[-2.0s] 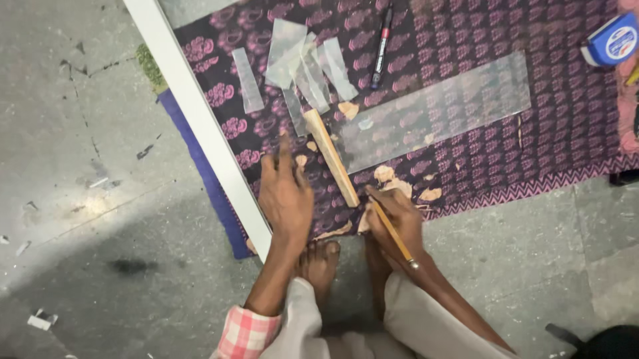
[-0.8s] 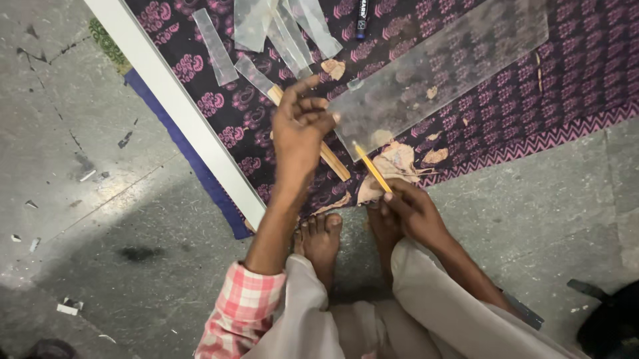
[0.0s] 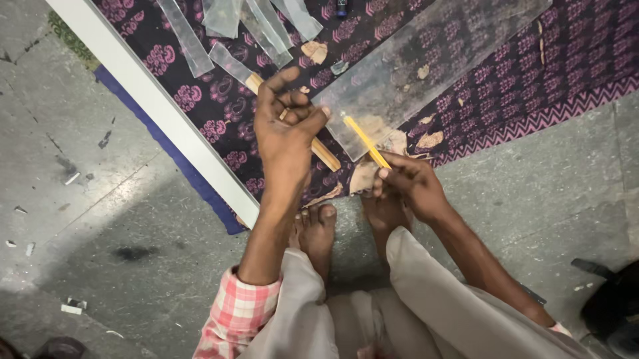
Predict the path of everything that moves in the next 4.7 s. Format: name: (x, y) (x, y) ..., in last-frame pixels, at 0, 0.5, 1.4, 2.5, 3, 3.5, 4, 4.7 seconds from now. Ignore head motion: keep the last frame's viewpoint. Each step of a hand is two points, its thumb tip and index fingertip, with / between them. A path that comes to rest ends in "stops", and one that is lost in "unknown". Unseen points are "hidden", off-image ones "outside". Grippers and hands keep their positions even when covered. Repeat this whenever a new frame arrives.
yellow-handled glass cutter: (370, 146) (368, 147) (359, 130) (385, 163) stops
long clear glass sheet: (434, 60) (435, 60) (433, 67) (418, 62) (399, 58) (394, 61) (391, 63) (409, 57)
left hand: (327, 114)/(295, 74) (326, 115)/(295, 74) (329, 122)/(297, 77) (326, 115)/(306, 86) (323, 112)/(317, 91) (321, 112)/(318, 99) (316, 109)/(320, 103) (268, 91)/(265, 77)
right hand: (384, 172)/(372, 155) (382, 171)/(369, 154) (371, 159)/(368, 168) (399, 117)/(411, 86) (347, 92)/(351, 77) (343, 90)/(346, 81) (344, 91)/(344, 80) (338, 87)/(340, 76)

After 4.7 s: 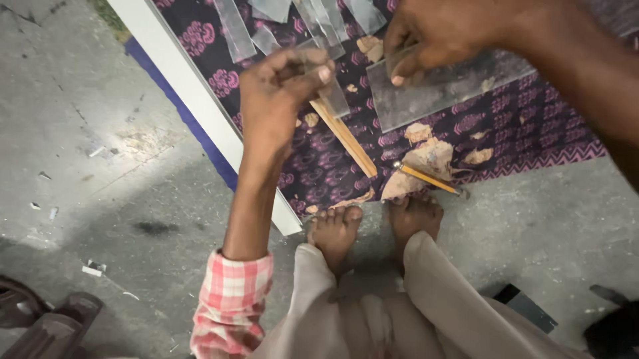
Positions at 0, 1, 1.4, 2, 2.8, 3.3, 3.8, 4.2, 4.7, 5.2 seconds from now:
wooden straightedge stick: (339, 132) (339, 132) (339, 132) (339, 132) (339, 132) (339, 132) (339, 132) (339, 132) (361, 105) (431, 106)
narrow clear glass strip: (327, 85) (309, 35) stops
left hand: (323, 76)/(320, 57) (241, 75)/(290, 52) (242, 74)/(294, 51) (243, 77)/(290, 48) (357, 136)/(340, 90) (265, 116)/(277, 154) (262, 116)/(285, 133) (259, 118)/(276, 144) (285, 119)/(284, 148) (338, 96)/(346, 103)
right hand: (399, 80)/(401, 66) (318, 70)/(324, 41) (322, 63)/(326, 48) (343, 47)/(338, 17) (360, 83)/(351, 39) (368, 119)/(376, 115) (362, 112)/(373, 106) (327, 76)/(347, 69) (373, 123)/(382, 98) (439, 114)/(442, 94)

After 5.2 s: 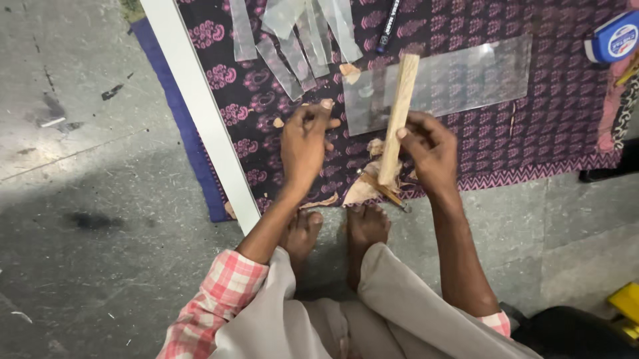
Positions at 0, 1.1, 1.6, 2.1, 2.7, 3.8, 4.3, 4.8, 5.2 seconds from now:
wooden straightedge stick: (398, 120) (381, 123) (394, 98) (394, 98) (394, 98) (394, 98) (388, 102) (360, 110) (374, 100)
left hand: (326, 103)/(327, 113) (263, 107)/(307, 130) (298, 114)/(340, 136) (300, 114)/(350, 139) (342, 142)/(363, 142) (285, 130)/(309, 135) (261, 132)/(277, 151) (362, 134)/(349, 88) (371, 137)/(351, 81)
right hand: (400, 131)/(402, 117) (386, 137)/(388, 118) (362, 162)/(367, 150) (369, 161)/(377, 147) (380, 155)/(390, 143) (406, 133)/(400, 137) (390, 133)/(403, 120) (358, 151)/(374, 129) (386, 192)/(398, 167)

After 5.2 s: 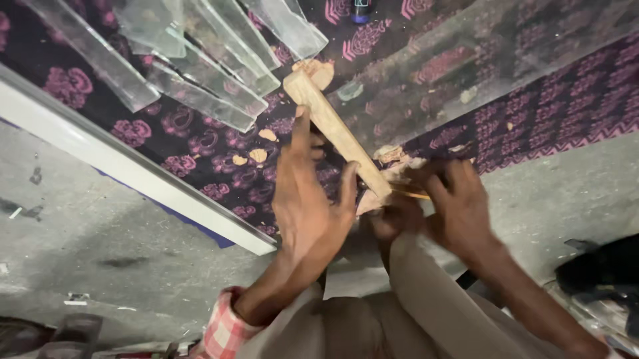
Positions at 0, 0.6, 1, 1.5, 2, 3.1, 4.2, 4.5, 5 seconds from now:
yellow-handled glass cutter: (411, 191) (407, 189) (472, 227) (467, 229) (426, 215) (367, 168) (360, 177) (358, 176) (365, 175)
wooden straightedge stick: (337, 133) (325, 129) (333, 121) (339, 116) (336, 113) (318, 84) (322, 82) (315, 78) (317, 79)
left hand: (353, 167)/(297, 111) (358, 160)/(307, 106) (362, 160)/(319, 108) (363, 162)/(316, 101) (361, 153)/(314, 92) (350, 147)/(328, 93) (344, 131)/(325, 86) (337, 124)/(320, 81) (343, 128)/(314, 75)
right hand: (398, 206)/(407, 178) (421, 196)/(422, 182) (460, 226)/(457, 220) (455, 215)/(451, 186) (390, 171)/(387, 138) (329, 106)/(331, 77) (333, 107)/(337, 81) (331, 112)/(338, 84) (335, 116)/(340, 84)

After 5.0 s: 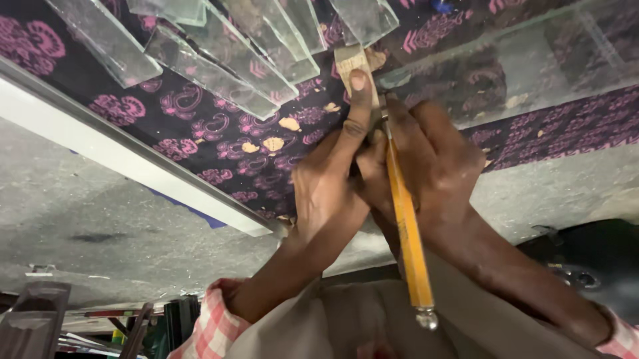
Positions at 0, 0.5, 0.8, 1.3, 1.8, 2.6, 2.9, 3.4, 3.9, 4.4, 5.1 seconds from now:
yellow-handled glass cutter: (406, 214) (420, 215) (418, 220) (418, 222) (411, 220) (405, 223) (407, 223) (409, 221) (406, 219) (410, 222) (419, 230)
wooden straightedge stick: (363, 92) (369, 115) (368, 105) (366, 105) (364, 104) (367, 102) (363, 100) (369, 99) (366, 99) (371, 102) (369, 110)
left hand: (374, 141)/(358, 84) (375, 160)/(356, 87) (370, 163)/(358, 88) (373, 175)/(362, 95) (369, 169)/(359, 93) (372, 164)/(362, 96) (364, 169)/(358, 93) (359, 162)/(364, 89) (363, 158)/(360, 84) (378, 162)/(363, 86) (376, 153)/(360, 84)
right hand: (373, 134)/(387, 98) (388, 150)/(400, 101) (381, 152)/(392, 111) (379, 153)/(388, 120) (383, 165)/(387, 116) (373, 157)/(378, 140) (373, 167)/(385, 120) (377, 162)/(390, 119) (376, 162)/(386, 118) (388, 164)/(385, 126) (389, 174)/(389, 148)

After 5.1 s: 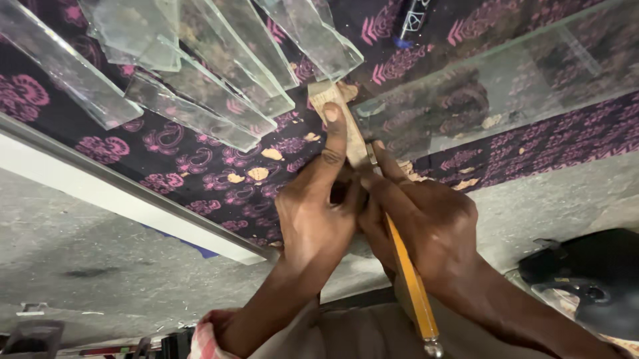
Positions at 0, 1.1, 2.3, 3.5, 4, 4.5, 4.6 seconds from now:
yellow-handled glass cutter: (404, 254) (419, 259) (381, 223) (394, 237) (400, 251) (399, 256) (399, 259)
wooden straightedge stick: (347, 135) (350, 138) (337, 118) (343, 124) (349, 132) stops
left hand: (359, 175)/(335, 112) (362, 173)/(332, 111) (342, 175)/(331, 109) (352, 172)/(326, 102) (364, 168)/(335, 104) (365, 168)/(333, 106) (365, 169)/(330, 108)
right hand: (372, 197)/(369, 173) (375, 199)/(378, 170) (343, 150)/(352, 140) (354, 175)/(362, 155) (373, 188)/(373, 183) (376, 204)/(371, 197) (371, 206)/(371, 187)

